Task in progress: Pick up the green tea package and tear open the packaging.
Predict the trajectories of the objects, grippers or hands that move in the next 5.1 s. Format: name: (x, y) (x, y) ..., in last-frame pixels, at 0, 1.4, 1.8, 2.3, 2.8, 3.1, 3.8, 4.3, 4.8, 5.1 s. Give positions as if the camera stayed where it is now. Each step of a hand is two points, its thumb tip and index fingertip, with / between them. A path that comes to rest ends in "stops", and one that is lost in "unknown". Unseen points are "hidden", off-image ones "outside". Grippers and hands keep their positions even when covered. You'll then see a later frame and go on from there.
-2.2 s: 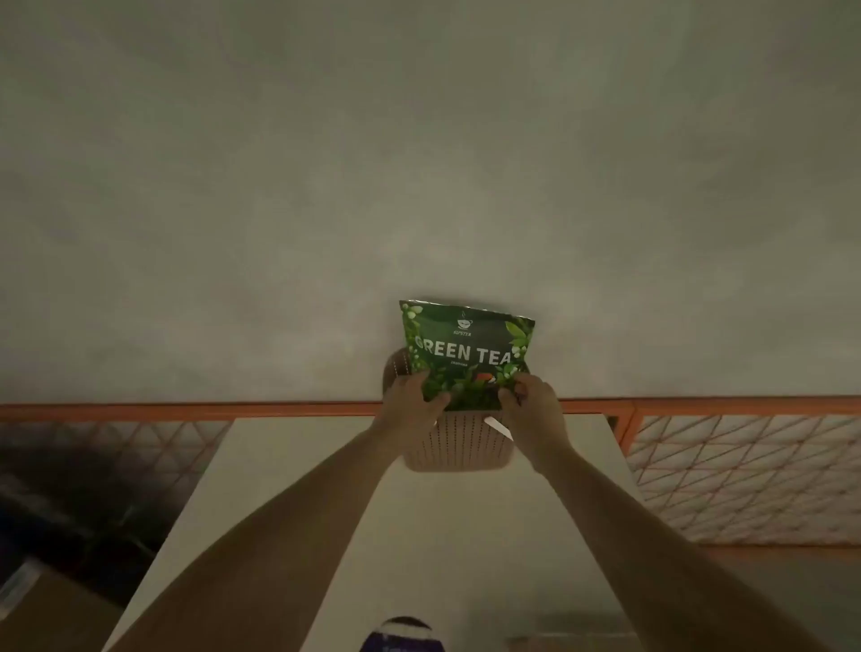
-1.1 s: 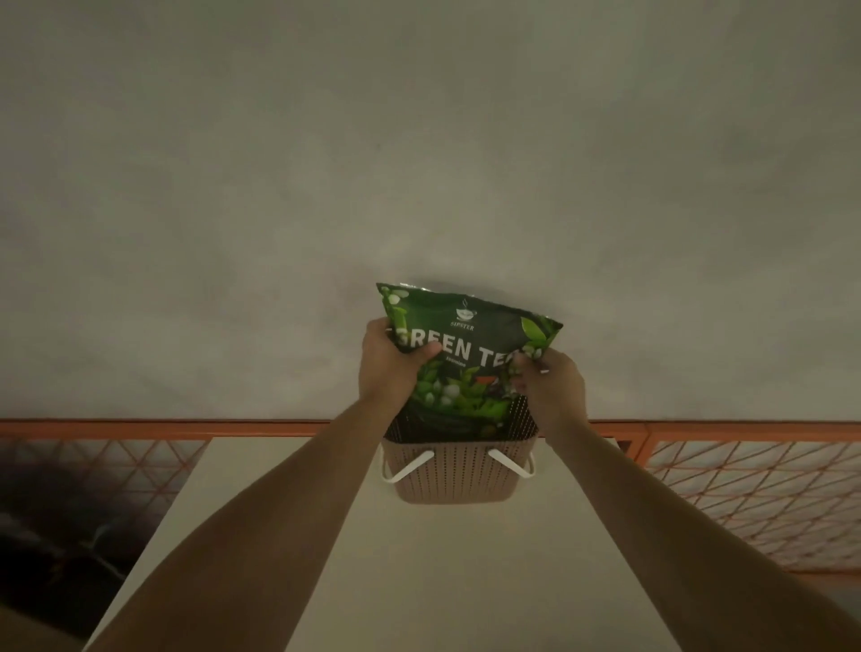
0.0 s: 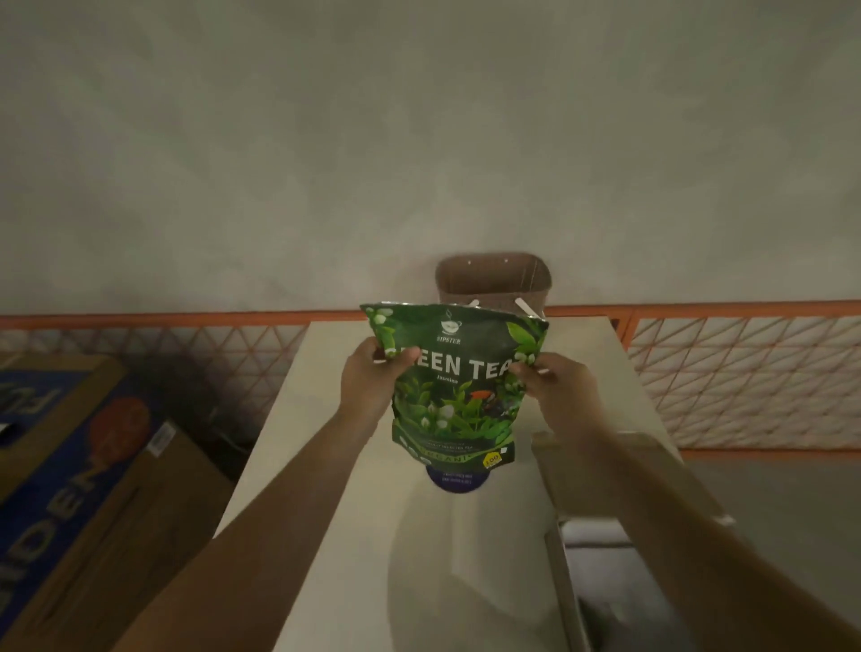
green tea pouch: (455, 384) (426, 474) (429, 473) (427, 469) stops
left hand: (422, 345)/(404, 349) (436, 404)/(440, 433) (440, 403)/(440, 440) (438, 402)/(446, 443) (438, 426)/(446, 449) (437, 430)/(445, 451) (440, 429)/(437, 460) (432, 437)/(447, 447) (420, 405)/(427, 428) (421, 412)/(431, 432)
right hand: (513, 364)/(520, 378) (448, 434)/(450, 445) (450, 441)/(451, 449) (446, 439)/(446, 445) (452, 439)/(447, 448) (452, 437)/(449, 443) (459, 457)/(450, 456) (460, 450)/(448, 449) (452, 458)/(444, 461) (445, 432)/(435, 436)

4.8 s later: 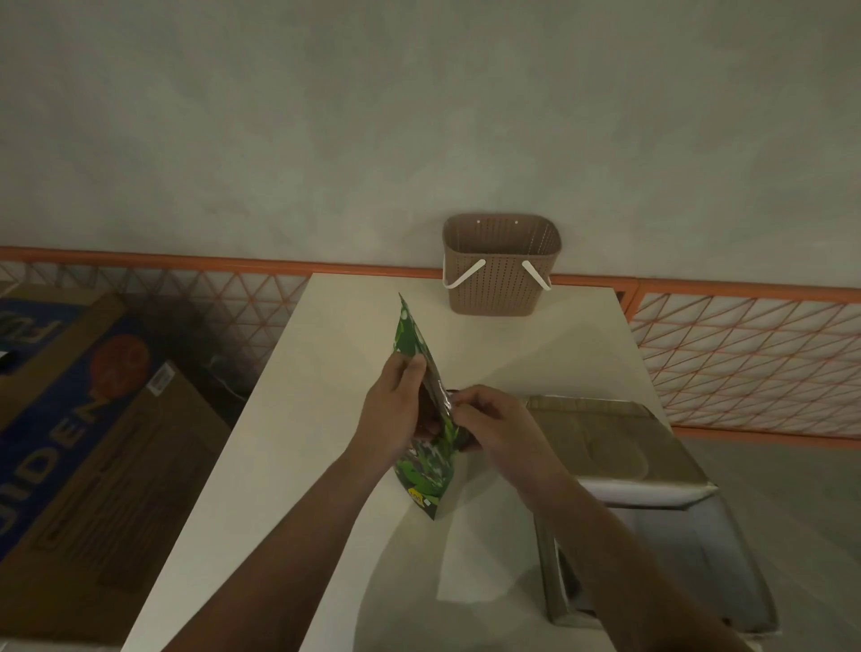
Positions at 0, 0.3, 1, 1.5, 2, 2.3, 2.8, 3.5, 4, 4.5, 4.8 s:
green tea pouch: (426, 414) (426, 414) (425, 416) (424, 415) (432, 403) (432, 422) (442, 409) (443, 407) (444, 389) (455, 386) (463, 390)
left hand: (421, 354)/(426, 378) (421, 362)/(430, 381) (409, 330)/(411, 347) (405, 333)/(410, 350) (396, 325)/(394, 338) (426, 347)/(409, 338) (384, 336)/(373, 327) (404, 360)/(383, 327) (401, 323)/(387, 309) (403, 368)/(406, 340) (417, 379)/(421, 356)
right hand: (449, 408)/(441, 410) (443, 382)/(433, 386) (441, 387)/(438, 395) (448, 353)/(449, 359) (477, 362)/(480, 362) (450, 371)/(464, 353) (504, 368)/(512, 343) (485, 378)/(493, 356) (505, 369)/(514, 377) (513, 387)/(523, 382) (511, 397)/(524, 394)

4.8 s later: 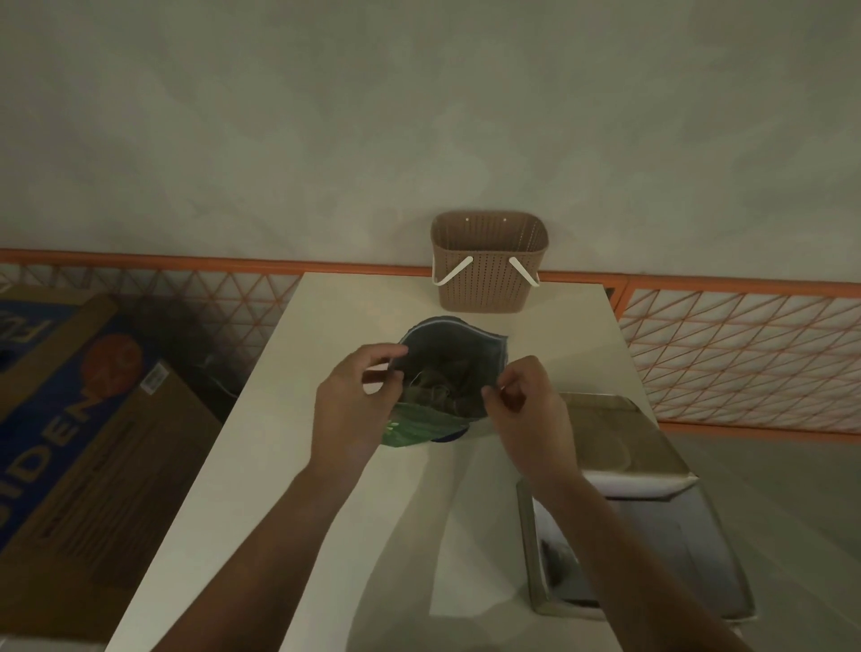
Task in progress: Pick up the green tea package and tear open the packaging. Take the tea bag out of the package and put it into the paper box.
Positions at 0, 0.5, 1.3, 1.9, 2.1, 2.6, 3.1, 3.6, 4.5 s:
green tea pouch: (441, 382) (438, 402) (449, 429) (477, 432) (488, 439) (494, 479) (484, 501) (444, 477) (438, 488)
pyramid tea bag: hidden hidden hidden (549, 427) (590, 472) (560, 566) (561, 574) stops
left hand: (396, 371)/(400, 349) (400, 382)/(400, 390) (407, 392)/(397, 399) (427, 391)/(425, 404) (439, 394)/(434, 405) (448, 436)/(443, 451) (440, 467)/(435, 473) (379, 478)/(423, 453) (415, 463)/(453, 444)
right hand: (489, 389)/(501, 385) (454, 407)/(451, 400) (460, 413)/(455, 407) (554, 407)/(543, 409) (600, 453)/(583, 459) (544, 535)/(538, 535) (508, 481)/(508, 446) (472, 436)/(468, 421) (453, 450)/(444, 426)

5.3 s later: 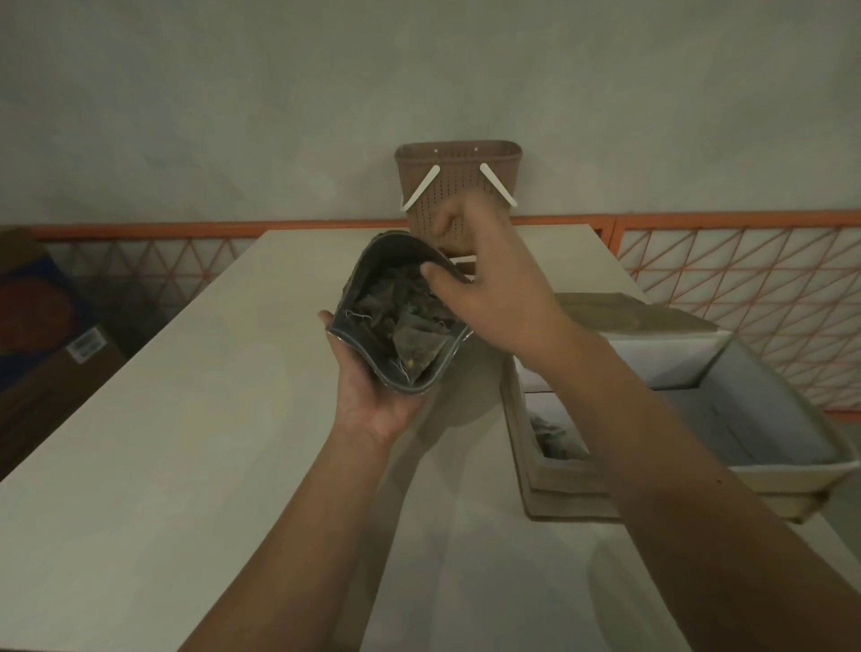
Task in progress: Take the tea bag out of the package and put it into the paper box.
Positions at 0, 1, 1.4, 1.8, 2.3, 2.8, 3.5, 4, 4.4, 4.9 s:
green tea pouch: (401, 313) (427, 308) (425, 307) (428, 309) (421, 305) (434, 305) (438, 302) stops
pyramid tea bag: (418, 343) (594, 308) (551, 413) (556, 427) (556, 427) (556, 427) hidden hidden hidden hidden
pyramid tea bag: hidden (433, 333) (434, 332) (431, 331) (427, 327) (505, 281) (549, 409) (549, 409) (549, 409) hidden
pyramid tea bag: hidden hidden hidden hidden hidden hidden hidden hidden (438, 313) (565, 377)
left hand: (334, 305)/(414, 292) (352, 304)/(426, 292) (358, 299)/(429, 289) (347, 296)/(428, 284) (345, 294)/(437, 289) (357, 297)/(441, 283) (360, 295)/(437, 286) (359, 288)/(439, 287) (360, 292)/(443, 286) (352, 294)/(437, 287)
right hand: (425, 265)/(431, 236) (584, 301)/(598, 301) (533, 389)/(544, 399) (534, 367)/(535, 367) (432, 342)/(415, 313) (494, 301)/(512, 289) (535, 293)/(531, 306) (410, 313)/(385, 281) (425, 306)/(437, 300) (534, 361)/(544, 353)

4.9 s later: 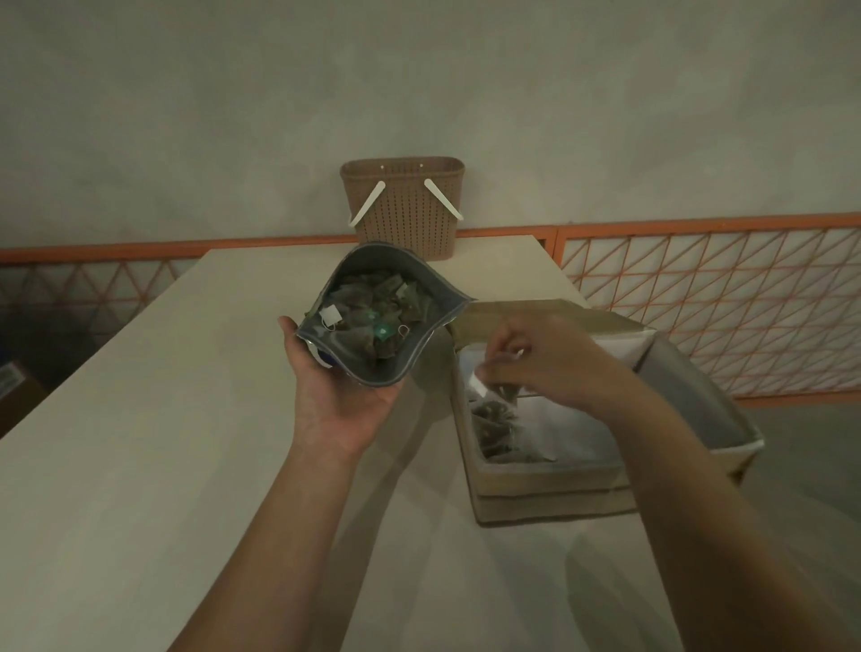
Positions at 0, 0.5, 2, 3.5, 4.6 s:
pyramid tea bag: (502, 386) (488, 418) hidden hidden hidden
pyramid tea bag: hidden hidden hidden (411, 338) (483, 417)
right hand: (474, 372)/(483, 364) (388, 320)/(385, 311) (480, 385)/(484, 390) (398, 343)/(405, 331) (483, 406)/(485, 407)

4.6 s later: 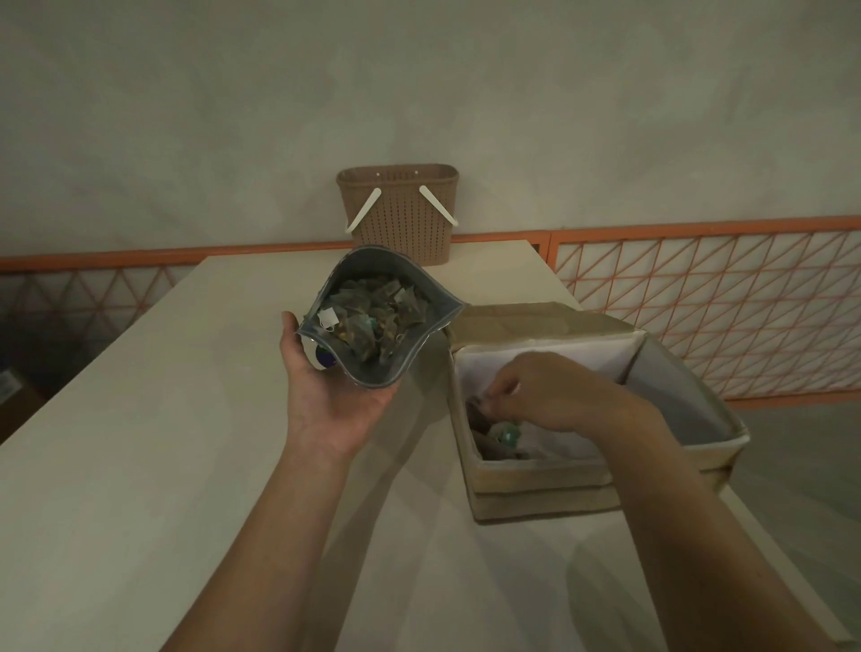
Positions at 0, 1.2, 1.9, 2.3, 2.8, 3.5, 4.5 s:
green tea pouch: (375, 316) (380, 317) (390, 307) (392, 308) (381, 311) (389, 317) (401, 309)
pyramid tea bag: hidden (372, 337) (530, 281) (518, 414) (518, 414) hidden hidden
left hand: (299, 311)/(376, 307) (307, 302)/(388, 301) (313, 301)/(376, 297) (316, 301)/(382, 293) (309, 303)/(381, 300) (319, 305)/(398, 309) (331, 303)/(389, 301)
right hand: (480, 403)/(482, 404) (373, 339)/(374, 336) (531, 245)/(522, 240) (504, 382)/(495, 375) (412, 312)/(414, 311) (384, 348)/(383, 345) (555, 309)/(553, 305)

